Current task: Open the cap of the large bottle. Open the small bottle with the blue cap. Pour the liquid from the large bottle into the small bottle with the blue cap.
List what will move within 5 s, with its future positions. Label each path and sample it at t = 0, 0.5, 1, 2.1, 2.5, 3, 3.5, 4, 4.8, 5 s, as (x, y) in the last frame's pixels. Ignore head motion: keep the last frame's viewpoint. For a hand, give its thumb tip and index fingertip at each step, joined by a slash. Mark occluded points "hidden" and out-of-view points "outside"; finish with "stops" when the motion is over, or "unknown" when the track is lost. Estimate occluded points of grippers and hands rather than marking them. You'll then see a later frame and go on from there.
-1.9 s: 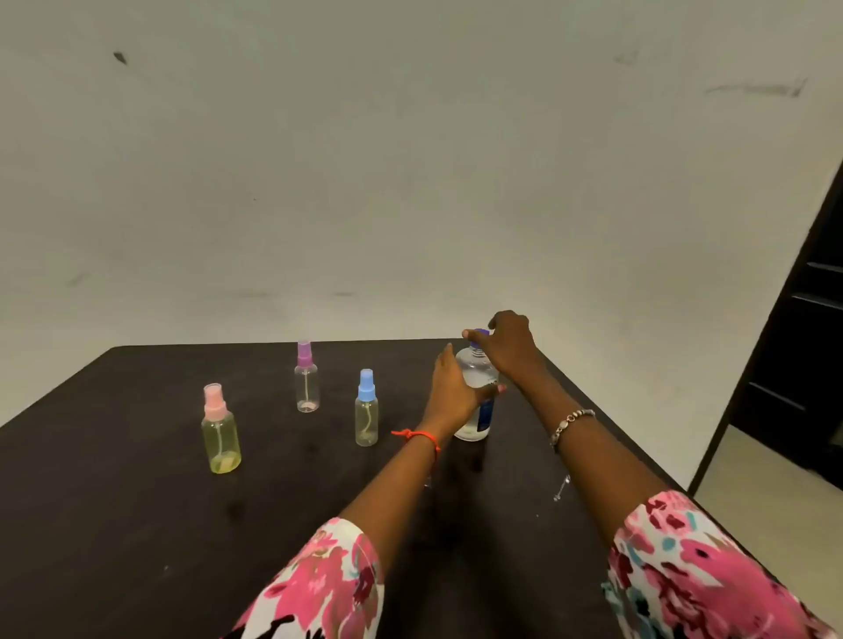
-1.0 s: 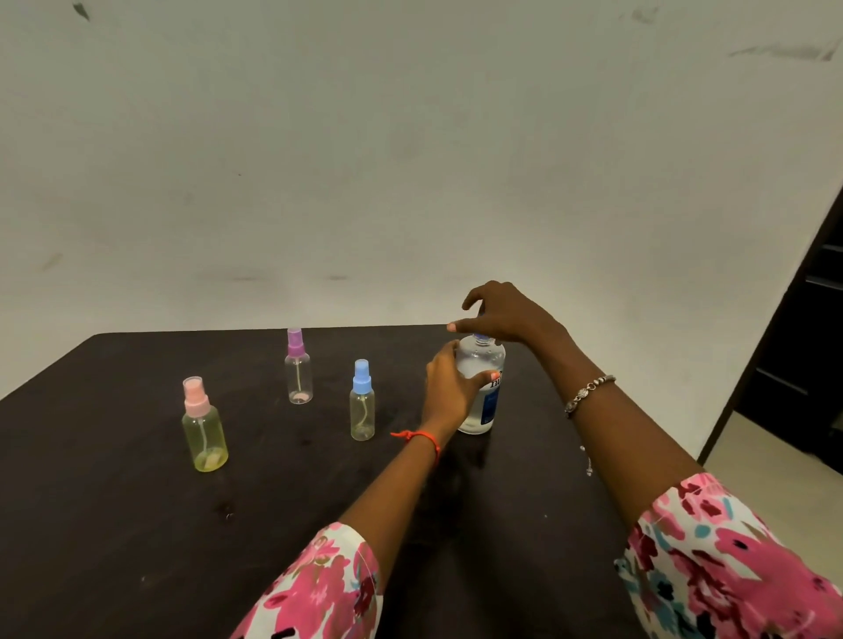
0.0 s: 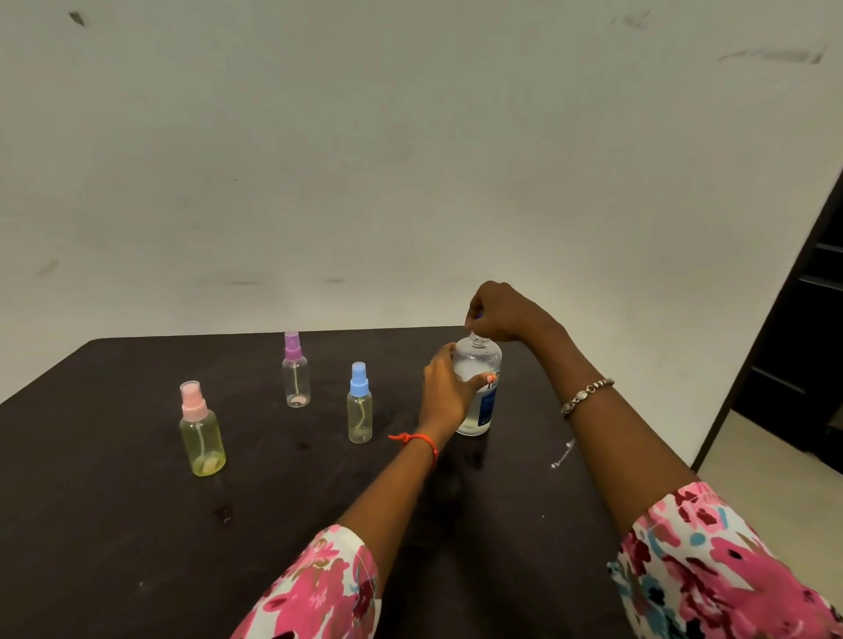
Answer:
dark blue screw cap: hidden (486, 437) (487, 481) stops
small yellowish clear bottle: (360, 418) (360, 418) (360, 418) (363, 421) (354, 411) (355, 414) (333, 415) (340, 411) (353, 406) (357, 402)
light blue spray cap with tube: (358, 378) (358, 378) (358, 378) (364, 379) (354, 367) (358, 381) (414, 379) (405, 462) (409, 484) (409, 484)
left hand: (492, 374)/(463, 346) (471, 410)/(432, 352) (387, 434)/(370, 411) (362, 408)/(365, 399) (368, 403)/(354, 384) (367, 405)/(355, 384) (346, 414)/(334, 400) (352, 407)/(338, 395) (367, 402)/(351, 387) (368, 400)/(352, 381)
right hand: (481, 321)/(476, 320) (489, 448)/(493, 444) (459, 450)/(482, 427) (348, 399)/(345, 377) (343, 382)/(343, 376) (341, 382)/(359, 375) (404, 383)/(404, 381) (395, 470)/(410, 457) (444, 379)/(515, 354) (441, 377)/(488, 354)

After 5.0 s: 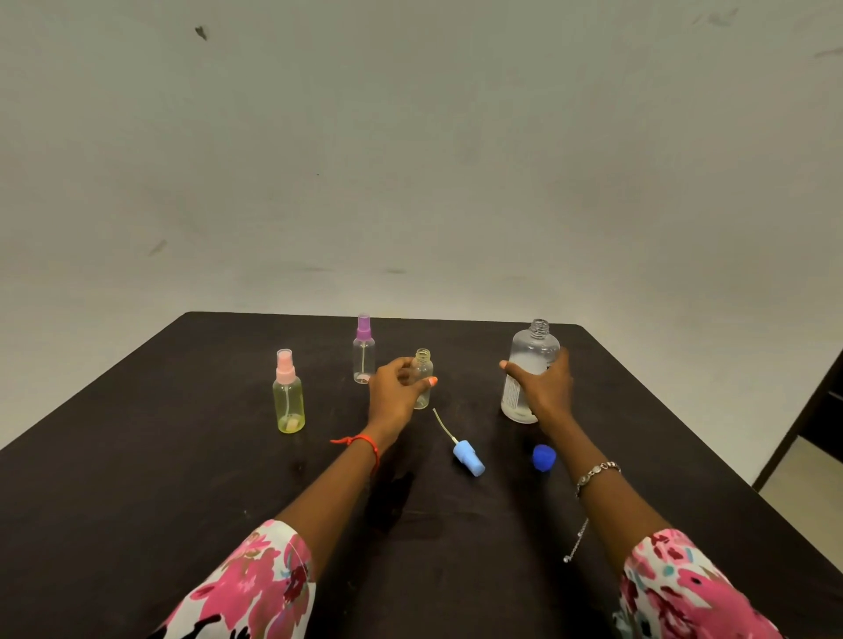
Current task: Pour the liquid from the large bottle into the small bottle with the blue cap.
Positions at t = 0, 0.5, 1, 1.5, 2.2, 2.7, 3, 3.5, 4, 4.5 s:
large clear bottle with blue label: (529, 372) (500, 336) (491, 313) stops
small yellowish clear bottle: (421, 381) (424, 370) (422, 352) (417, 347) (416, 350) (416, 353) stops
left hand: (432, 379)/(417, 361) (438, 369)/(423, 349) (437, 349)/(415, 324) (434, 342)/(411, 317) (432, 348)/(409, 320) (435, 348)/(410, 322) (437, 348)/(414, 322) stops
right hand: (500, 365)/(546, 346) (476, 360)/(498, 306) (469, 342)/(476, 281) (466, 338)/(467, 273) stops

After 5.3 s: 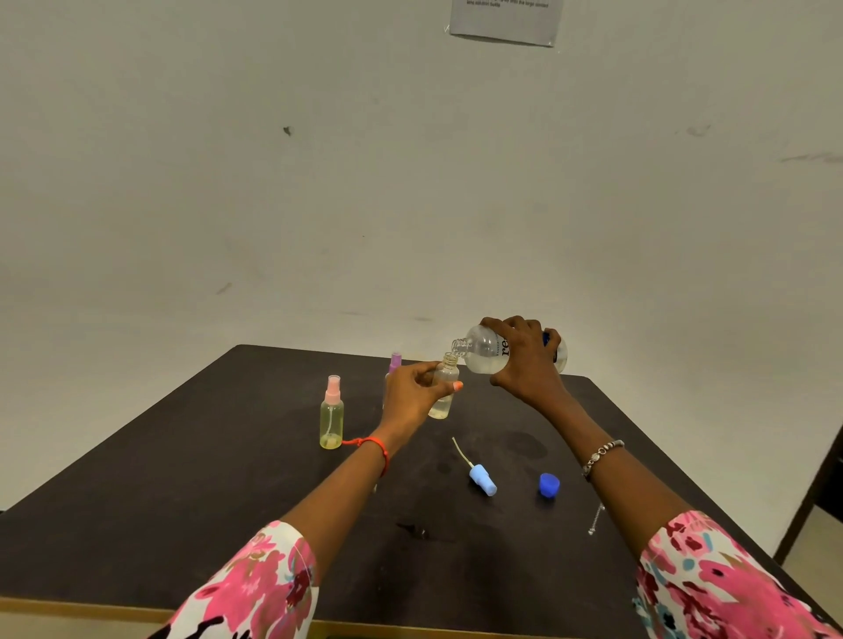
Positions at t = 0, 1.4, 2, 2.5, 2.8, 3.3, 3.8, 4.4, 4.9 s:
large clear bottle with blue label: (506, 349) (508, 348) (507, 350) (507, 348) (508, 349) (506, 349) (505, 350) (508, 380) (524, 404)
small yellowish clear bottle: (444, 387) (445, 388) (444, 390) (444, 390) (444, 390) (444, 390) (444, 392) (449, 396) (441, 408)
left hand: (459, 382)/(441, 362) (461, 382)/(442, 362) (459, 385)/(442, 364) (459, 384)/(443, 364) (458, 384)/(443, 364) (459, 384)/(444, 365) (459, 386)/(443, 365) (464, 390)/(450, 371) (455, 403)/(444, 387)
right hand: (488, 373)/(483, 323) (490, 371)/(483, 322) (488, 373)/(482, 325) (488, 371)/(482, 323) (490, 371)/(482, 323) (489, 371)/(481, 323) (487, 372)/(482, 324) (492, 393)/(504, 347) (504, 407)/(532, 385)

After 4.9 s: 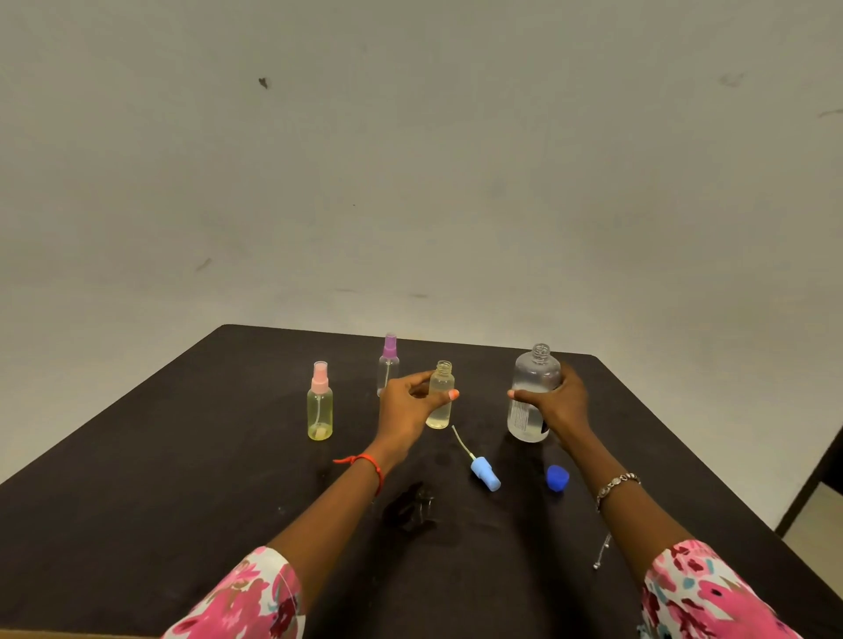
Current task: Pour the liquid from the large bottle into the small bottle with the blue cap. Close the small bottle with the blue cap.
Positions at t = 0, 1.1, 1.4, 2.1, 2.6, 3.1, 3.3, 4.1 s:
large clear bottle with blue label: (532, 393) (529, 410) stops
light blue spray cap with tube: (485, 473) (503, 337) (508, 294) (447, 342) (442, 339) (445, 344) (439, 342) (443, 337)
left hand: (455, 392)/(443, 373) (444, 382)/(427, 360) (448, 378)/(428, 355) (456, 379)/(438, 358) stops
right hand: (509, 393)/(540, 368) (497, 339)/(507, 339) (502, 283)/(510, 299) (434, 343)/(452, 347) (433, 341)/(447, 337) (421, 342)/(451, 355) (434, 354)/(442, 348) (428, 346)/(445, 347)

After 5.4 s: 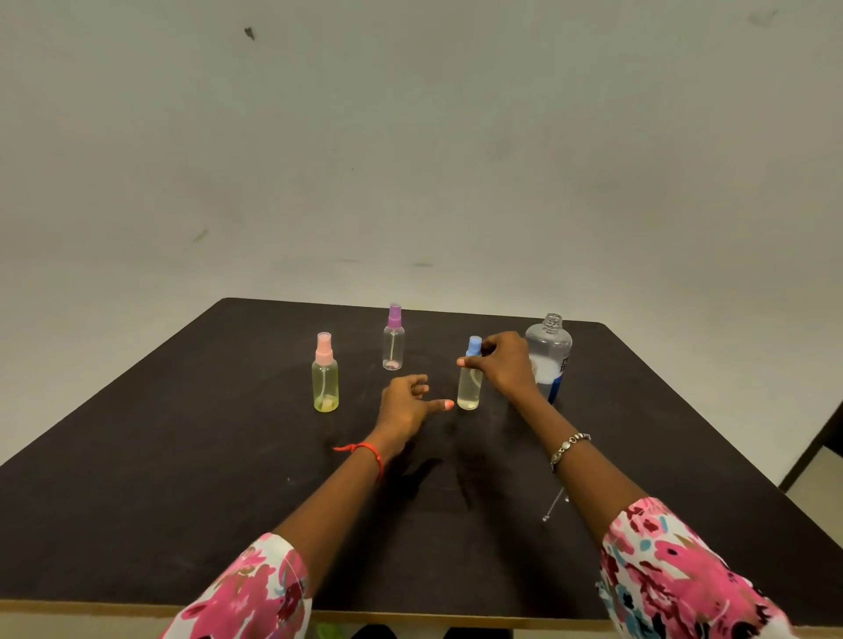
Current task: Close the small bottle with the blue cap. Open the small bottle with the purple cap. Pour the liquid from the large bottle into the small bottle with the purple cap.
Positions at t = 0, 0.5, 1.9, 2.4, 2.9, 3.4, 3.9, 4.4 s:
small colorless clear bottle: (393, 348) (393, 348) (414, 347) (410, 347) (412, 352) (388, 364) (392, 361) (398, 367)
purple spray cap with tube: (394, 316) (394, 316) (415, 300) (421, 302) (421, 321) (464, 315) (457, 430) (455, 434)
left hand: (453, 410)/(424, 378) (448, 440)/(433, 411) (412, 342)/(410, 335) (410, 344)/(402, 325) (409, 355)/(402, 335) (381, 371)/(374, 361) (391, 369)/(382, 359) (398, 374)/(387, 359)
right hand: (456, 361)/(475, 365) (453, 335)/(475, 332) (418, 312)/(400, 295) (397, 317)/(406, 306) (396, 311)/(414, 318) (455, 326)/(448, 322) (445, 436)/(447, 414) (440, 442)/(447, 411)

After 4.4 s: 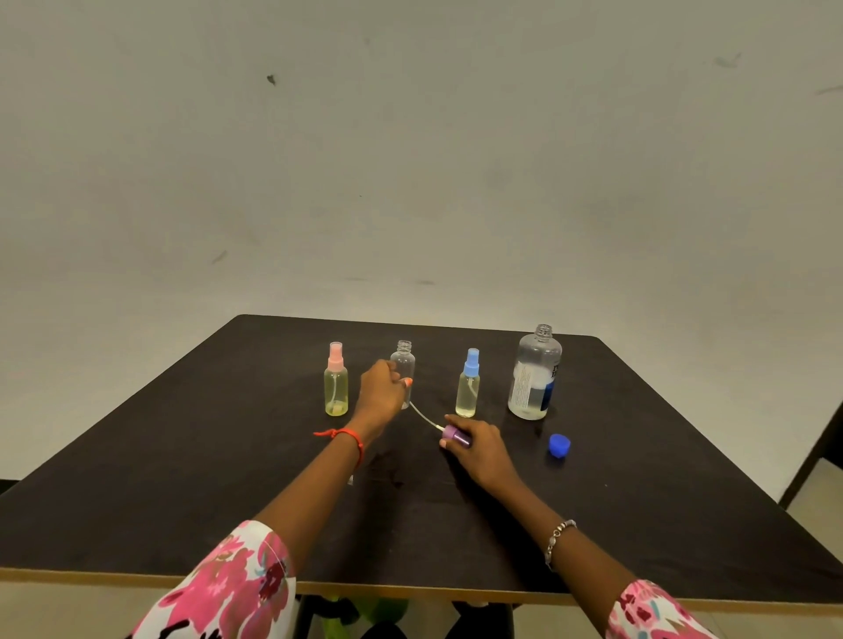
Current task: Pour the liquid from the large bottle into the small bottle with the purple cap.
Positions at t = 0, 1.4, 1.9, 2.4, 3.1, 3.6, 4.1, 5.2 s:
large clear bottle with blue label: (533, 374) (533, 374) (533, 374) (533, 374) (533, 374) (533, 374) (533, 374) (490, 282)
small colorless clear bottle: (403, 373) (404, 377) (405, 381) (407, 381) (408, 386) (405, 385) (411, 376) (413, 326)
purple spray cap with tube: (456, 435) (450, 439) (451, 436) (447, 438) (433, 452) stops
left hand: (403, 379)/(393, 366) (407, 383)/(394, 370) (406, 386)/(393, 373) (410, 387)/(397, 373) (412, 390)/(399, 378) (408, 389)/(398, 377) (417, 380)/(404, 366) (424, 329)/(404, 303)
right hand: (441, 442)/(448, 414) (435, 439)/(444, 422) (437, 439)/(460, 442) (432, 439)/(459, 441) (429, 434)/(450, 441) (448, 408)/(461, 422) (507, 355)/(562, 345) (455, 309)/(470, 251)

